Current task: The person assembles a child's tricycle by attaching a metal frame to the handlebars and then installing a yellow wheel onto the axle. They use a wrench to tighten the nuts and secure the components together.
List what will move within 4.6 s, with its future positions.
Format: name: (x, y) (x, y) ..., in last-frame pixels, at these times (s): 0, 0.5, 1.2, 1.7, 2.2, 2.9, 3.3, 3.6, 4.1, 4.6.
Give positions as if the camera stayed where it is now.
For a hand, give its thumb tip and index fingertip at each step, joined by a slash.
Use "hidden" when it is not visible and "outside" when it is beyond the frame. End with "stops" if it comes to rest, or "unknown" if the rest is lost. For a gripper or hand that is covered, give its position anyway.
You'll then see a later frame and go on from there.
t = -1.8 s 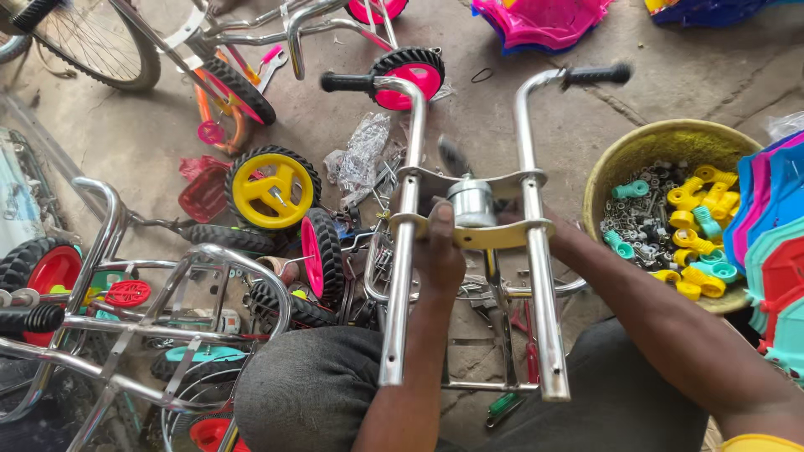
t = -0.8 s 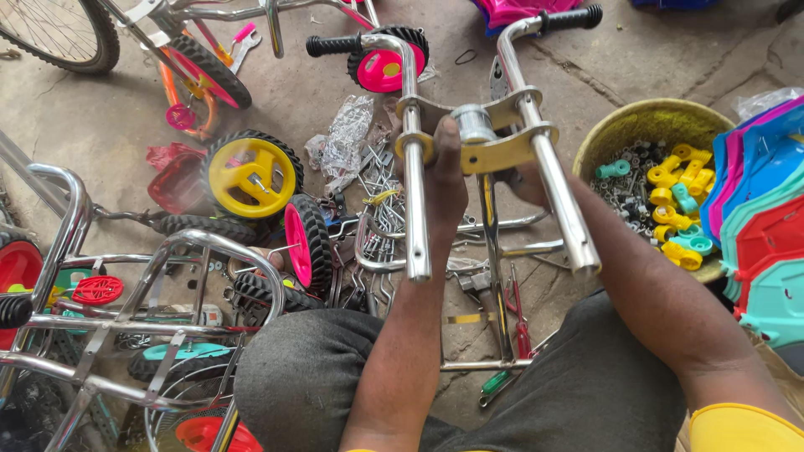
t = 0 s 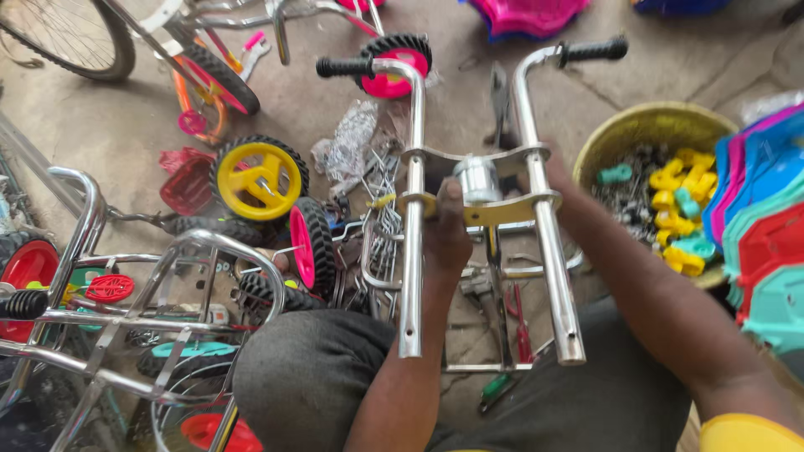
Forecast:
chrome tricycle frame with handlebars: (479, 183) (472, 174) (478, 186) (480, 203) (506, 50) (484, 95) (439, 112) (469, 84) (469, 70) (469, 70)
metal pliers: (500, 110) (484, 119) hidden hidden (638, 158) (541, 120) (543, 134) (549, 153) (551, 180) (611, 150)
left hand: (452, 191)/(461, 190) (449, 190)/(459, 192) (462, 212)/(466, 205) (454, 217)/(454, 198) (450, 12)/outside (428, 107)/(450, 89) (505, 80)/(505, 65) (442, 86)/(450, 87) (418, 175)/(414, 172) (414, 166)/(410, 169)
right hand: (503, 176)/(496, 169) (498, 169)/(488, 160) (514, 190)/(504, 180) (524, 188)/(515, 170) (616, 160)/(616, 156) (516, 160)/(522, 159) (524, 154)/(523, 158) (531, 184)/(535, 183) (539, 211)/(555, 218) (589, 180)/(598, 185)

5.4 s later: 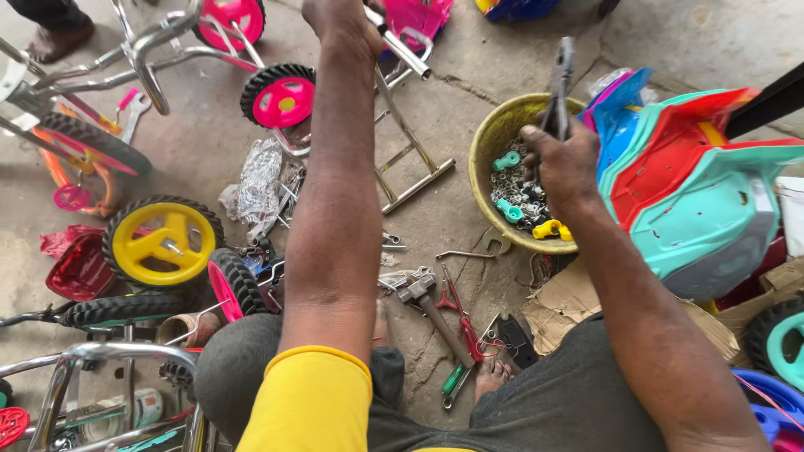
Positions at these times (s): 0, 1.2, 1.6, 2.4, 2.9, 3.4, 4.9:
chrome tricycle frame with handlebars: (392, 75) (393, 164) (401, 184) (388, 154) (407, 151) (393, 133) (379, 121)
metal pliers: (559, 94) (486, 156) (499, 156) (520, 155) (471, 241) (480, 294) (480, 294)
left hand: outside (381, 224)/(387, 228) (396, 244)/(397, 241) (379, 209)/(385, 222) (393, 206)/(404, 210) (390, 203)/(392, 190) (384, 188)/(382, 177)
right hand: (525, 126)/(535, 118) (482, 190)/(488, 136) (422, 174)/(407, 139) (492, 190)/(527, 123) (479, 258)/(492, 250) (537, 208)/(539, 199) (528, 231)/(520, 220)

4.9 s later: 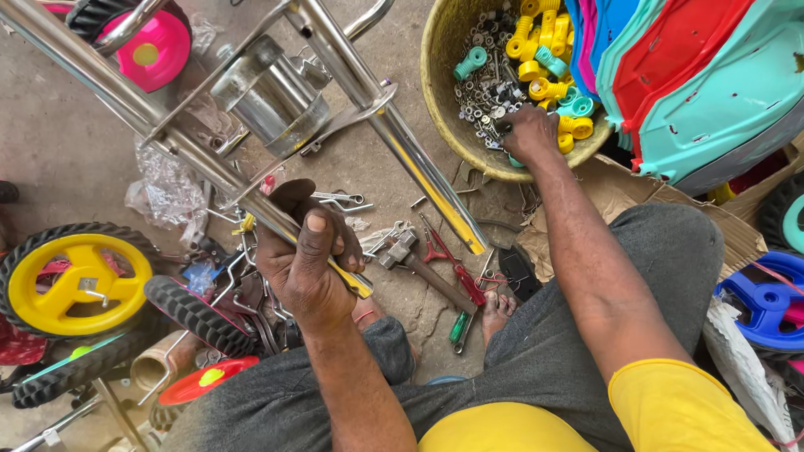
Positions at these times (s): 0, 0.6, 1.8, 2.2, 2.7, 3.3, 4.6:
chrome tricycle frame with handlebars: (270, 98) (271, 100) (281, 116) (270, 117) (251, 111) (209, 107) (271, 125)
left hand: (318, 216)/(309, 188) (320, 219)/(312, 193) (323, 229)/(318, 203) (317, 233)/(311, 207) (328, 247)/(309, 215) (287, 256)/(280, 226) (346, 250)/(345, 249)
right hand: (509, 142)/(498, 130) (492, 135)/(494, 123) (483, 133)/(480, 119) (485, 137)/(481, 130) (490, 92)/(497, 91) (450, 222)/(453, 203) (337, 164)/(347, 145)

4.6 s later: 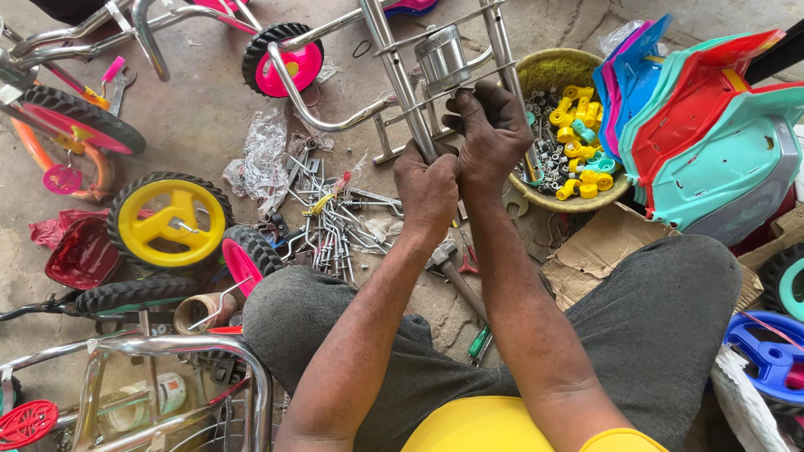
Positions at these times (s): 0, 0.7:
left hand: (449, 161)/(449, 159) (417, 157)/(413, 144)
right hand: (466, 96)/(474, 88) (495, 113)/(474, 106)

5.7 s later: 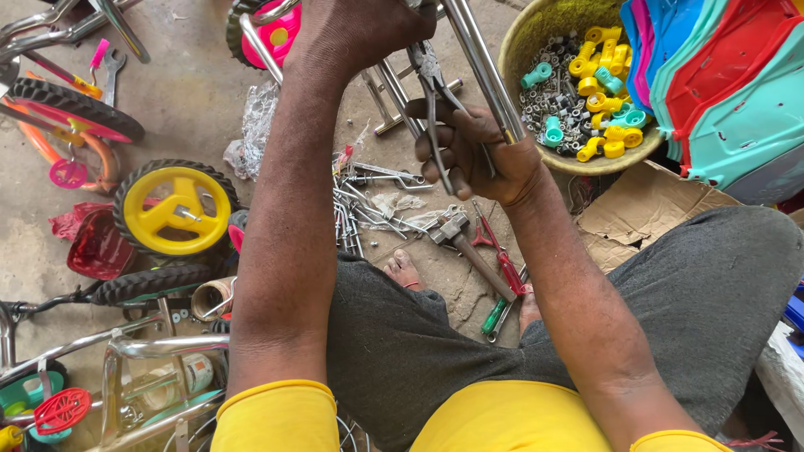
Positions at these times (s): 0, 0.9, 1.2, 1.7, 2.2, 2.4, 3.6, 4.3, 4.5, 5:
chrome tricycle frame with handlebars: (440, 25) (432, 6) outside (242, 32) (255, 32) (352, 110) (407, 145) (413, 145) (415, 147) (430, 173)
metal pliers: (440, 107) (508, 180) (510, 235) stops
yellow wheel with black tire and axle: (177, 213) (177, 213) (177, 213) (177, 213) (177, 213) (177, 213) (177, 213) (177, 213) (177, 213) (154, 214)
right hand: (468, 113)/(414, 109) (500, 196)/(507, 199) (498, 187)/(502, 179) (494, 186)/(499, 179) (492, 175)/(495, 167) (505, 168)/(508, 162) (426, 135)/(427, 116) (412, 141)/(432, 119) (418, 144)/(432, 122) (478, 134)/(448, 124)

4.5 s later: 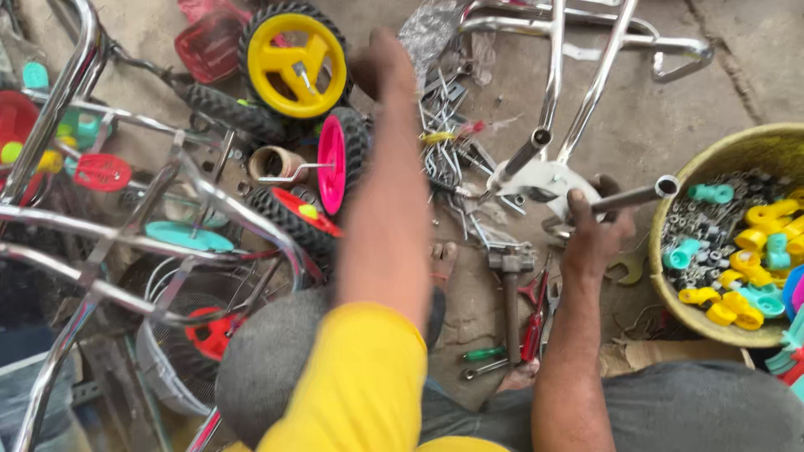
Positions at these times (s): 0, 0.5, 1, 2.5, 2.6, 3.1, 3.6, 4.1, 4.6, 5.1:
chrome tricycle frame with handlebars: (546, 178) (548, 215) (544, 187) stops
yellow wheel with black tire and axle: (297, 64) (290, 63) outside outside outside outside outside (697, 397) (673, 383) (716, 378)
left hand: (364, 33)/(362, 39) (296, 78)/(285, 61) (333, 29)/(328, 30) (768, 392)/(759, 378) (774, 411)/(778, 392) (727, 397)/(733, 377) (721, 423)/(729, 391) (713, 376)/(710, 356) (698, 364)/(673, 345) (724, 345)/(716, 336)
right hand: (574, 191)/(600, 180) (659, 240)/(626, 201) (652, 221)/(652, 218) outside outside outside outside/(775, 439) (760, 450)/(772, 436) (744, 440)/(773, 428) (686, 357)/(707, 346)

